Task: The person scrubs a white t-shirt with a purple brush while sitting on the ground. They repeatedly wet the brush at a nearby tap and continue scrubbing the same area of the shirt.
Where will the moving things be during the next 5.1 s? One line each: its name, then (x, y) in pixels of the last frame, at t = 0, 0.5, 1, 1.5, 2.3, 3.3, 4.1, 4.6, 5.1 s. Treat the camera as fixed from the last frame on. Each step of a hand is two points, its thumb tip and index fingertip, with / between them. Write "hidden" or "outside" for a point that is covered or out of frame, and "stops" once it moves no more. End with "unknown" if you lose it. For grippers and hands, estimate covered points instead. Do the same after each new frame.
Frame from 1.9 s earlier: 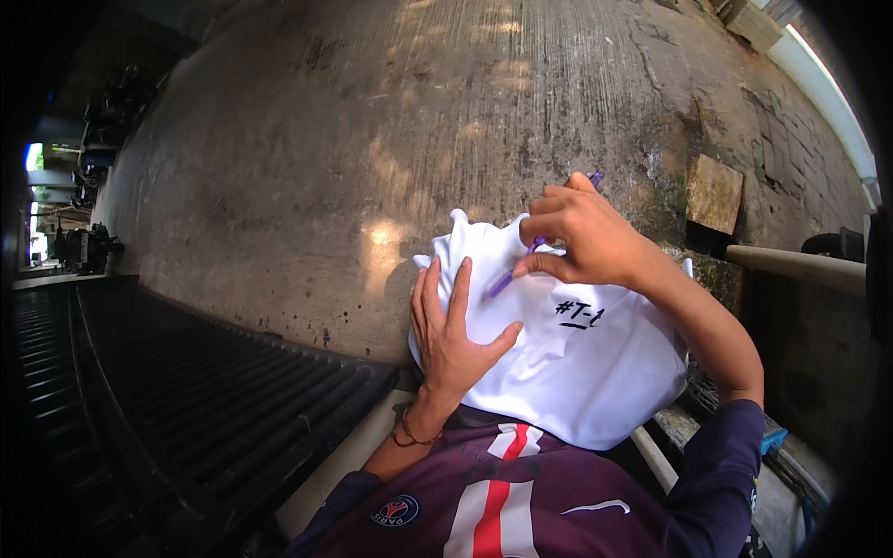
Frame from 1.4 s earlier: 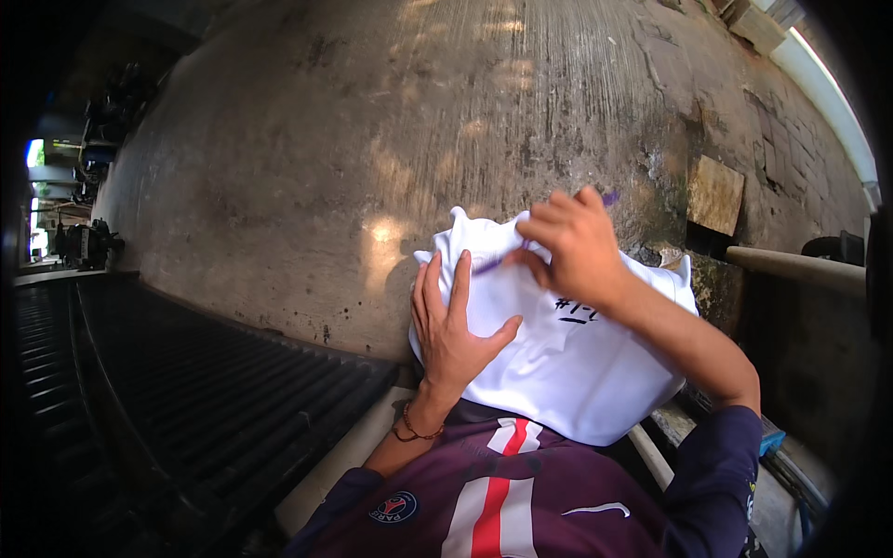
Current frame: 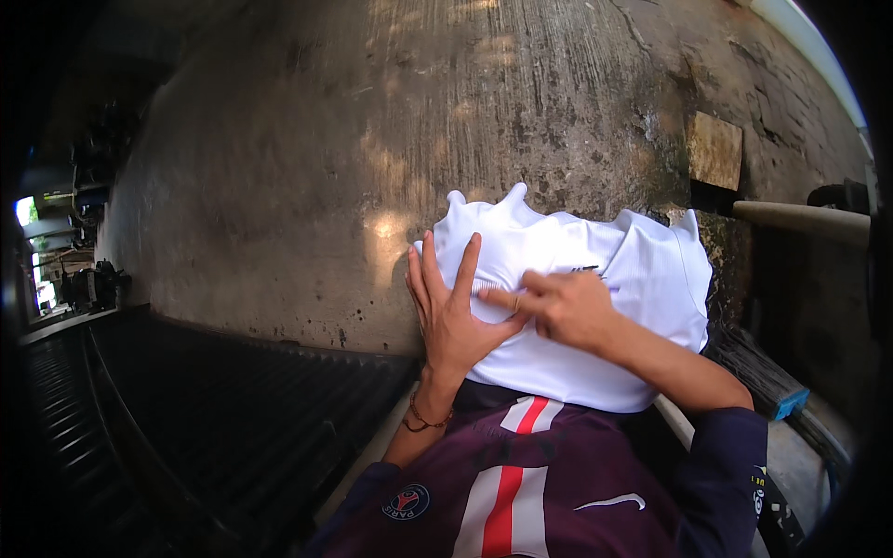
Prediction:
purple toothbrush: (547, 290) (566, 248) (560, 268) (556, 270) (554, 247) (580, 208) (550, 245) (578, 163) (541, 229)
left hand: (519, 314)/(477, 236) (519, 312)/(469, 231) (516, 301)/(488, 236) (518, 304)/(481, 228) (518, 305)/(477, 227) (521, 308)/(466, 227) (511, 303)/(467, 238) stops
right hand: (531, 301)/(483, 281) (546, 276)/(498, 244) (539, 292)/(493, 277) (519, 304)/(479, 290) (491, 271)/(518, 261) (506, 226)/(534, 222) (489, 297)/(517, 284) (511, 188)/(536, 179) (505, 272)/(506, 262)

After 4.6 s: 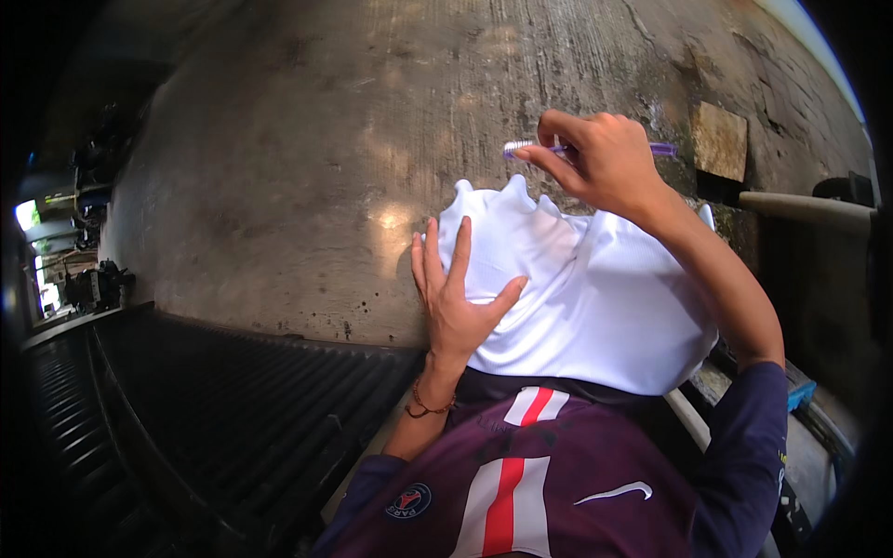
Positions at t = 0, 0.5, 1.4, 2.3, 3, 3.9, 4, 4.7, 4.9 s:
purple toothbrush: (587, 149) (549, 217) (569, 193) (571, 186) (565, 237) (602, 168) (599, 170) (563, 246) (572, 231)
left hand: (520, 283)/(467, 220) (519, 287)/(485, 223) (528, 291)/(487, 217) (527, 294)/(483, 215) (525, 296)/(482, 215) (522, 294)/(482, 233) (518, 292)/(482, 233) (516, 298)/(476, 221) (516, 298)/(476, 219)
right hand: (519, 174)/(544, 166) (513, 261)/(513, 251) (525, 249)/(515, 240) (528, 232)/(524, 223) (528, 261)/(520, 250) (564, 170)/(577, 169) (561, 175)/(575, 174) (508, 277)/(529, 257) (508, 258)/(525, 245)

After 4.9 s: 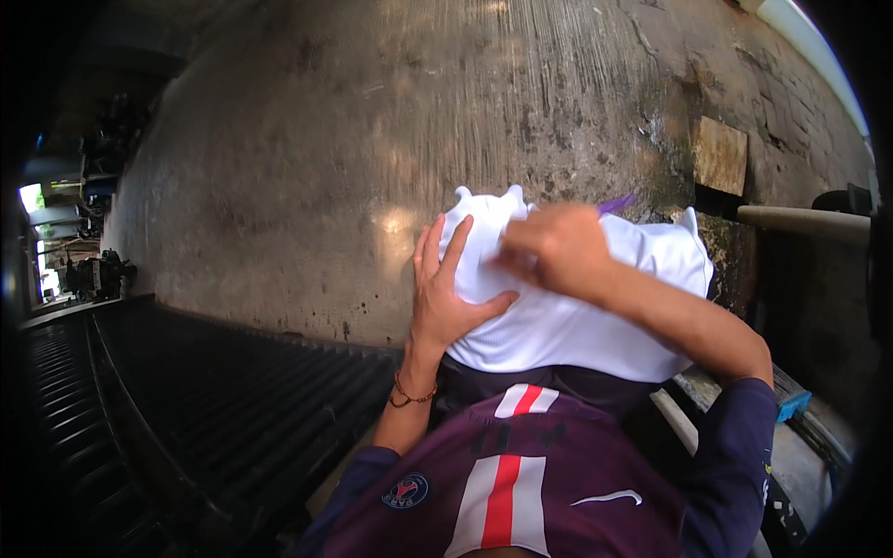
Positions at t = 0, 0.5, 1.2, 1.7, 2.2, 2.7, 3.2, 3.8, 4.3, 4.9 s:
purple toothbrush: (561, 230) (584, 181) (569, 198) (585, 218) (560, 221) (556, 225) (565, 166) (547, 227) (546, 202) (564, 208)
white t-shirt: (575, 299) (574, 291) (571, 288) (570, 290) (567, 289) (569, 295) (566, 280) (566, 297) (564, 281) (568, 283)
left hand: (507, 298)/(468, 220) (509, 304)/(465, 218) (510, 298)/(474, 218) (510, 297)/(449, 216) (511, 283)/(455, 214) (520, 282)/(452, 217) (525, 283)/(456, 215) (524, 290)/(448, 225) (523, 288)/(474, 211) (525, 287)/(475, 211)
right hand: (498, 256)/(515, 243) (516, 207)/(546, 201) (518, 213)/(549, 204) (543, 247)/(565, 231) (519, 256)/(543, 238) (504, 231)/(524, 223) (502, 211)/(518, 201) (501, 233)/(509, 223) (494, 246)/(508, 230) (501, 243)/(521, 233)

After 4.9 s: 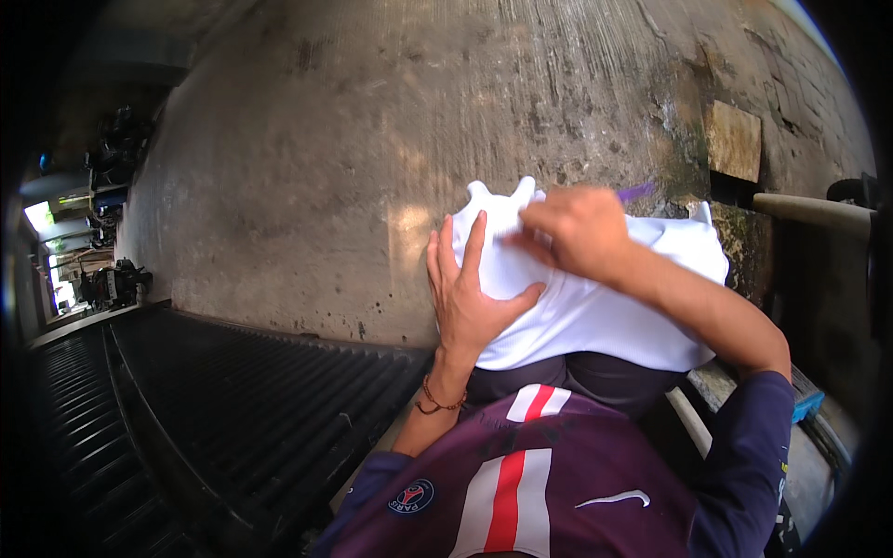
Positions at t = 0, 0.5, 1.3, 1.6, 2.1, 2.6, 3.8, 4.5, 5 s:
purple toothbrush: (575, 213) (583, 203) (562, 210) (554, 256) (564, 271) (562, 270) (574, 230) (579, 219) (582, 221)
left hand: (537, 293)/(484, 218) (536, 287)/(480, 211) (520, 284)/(497, 232) (523, 291)/(499, 230) (526, 294)/(498, 228) (527, 294)/(489, 220) (519, 301)/(498, 224) stops
right hand: (511, 251)/(531, 239) (510, 237)/(538, 228) (519, 256)/(537, 235) (516, 279)/(519, 270) (516, 284)/(533, 276) (513, 282)/(533, 273) (533, 267)/(505, 257) stops

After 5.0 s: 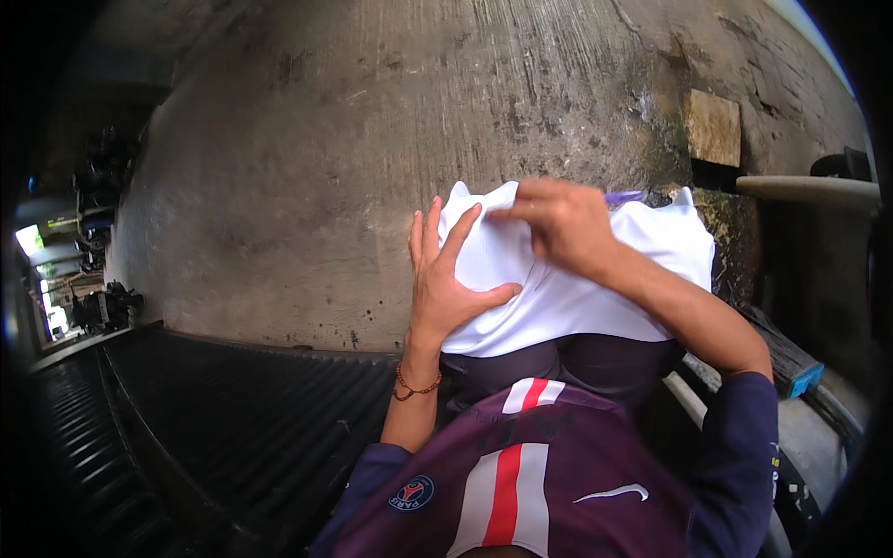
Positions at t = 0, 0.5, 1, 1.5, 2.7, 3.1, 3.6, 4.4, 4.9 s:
purple toothbrush: (565, 205) (557, 196) (567, 197) (599, 205) (555, 241) (548, 281) (545, 285) (552, 274) (565, 252)
left hand: (512, 291)/(481, 209) (511, 291)/(477, 207) (510, 291)/(474, 206) (507, 295)/(486, 250) (506, 283)/(482, 224) (507, 285)/(483, 221) (508, 285)/(479, 218) (507, 287)/(480, 213) (493, 283)/(485, 213)
right hand: (526, 250)/(490, 240) (518, 240)/(484, 234) (527, 244)/(493, 237) (564, 215)/(540, 203) (517, 266)/(491, 248) (501, 291)/(482, 273) (489, 280)/(485, 270) (494, 272)/(491, 257) (512, 252)/(508, 241)

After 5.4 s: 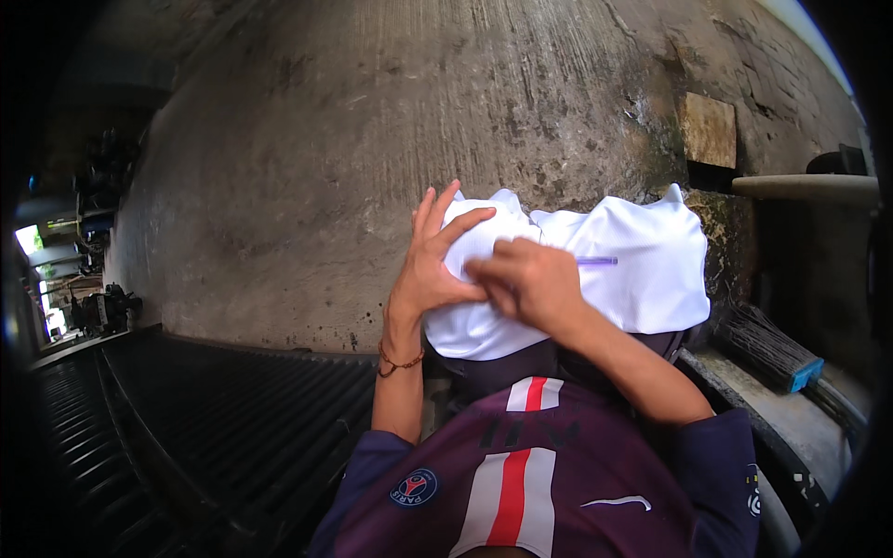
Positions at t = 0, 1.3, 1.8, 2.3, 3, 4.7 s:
purple toothbrush: (543, 264) (551, 235) (613, 322) (712, 355) (596, 440) (640, 396)
left hand: (486, 288)/(492, 214) (492, 293)/(490, 208) (497, 298)/(482, 202) (471, 269)/(477, 180) (540, 195)/(574, 157) (572, 234)/(600, 200)
right hand: (490, 270)/(477, 257) (495, 247)/(486, 240) (577, 330)/(566, 311) (708, 367)/(686, 358) (596, 427)/(590, 436) (640, 400)/(648, 398)

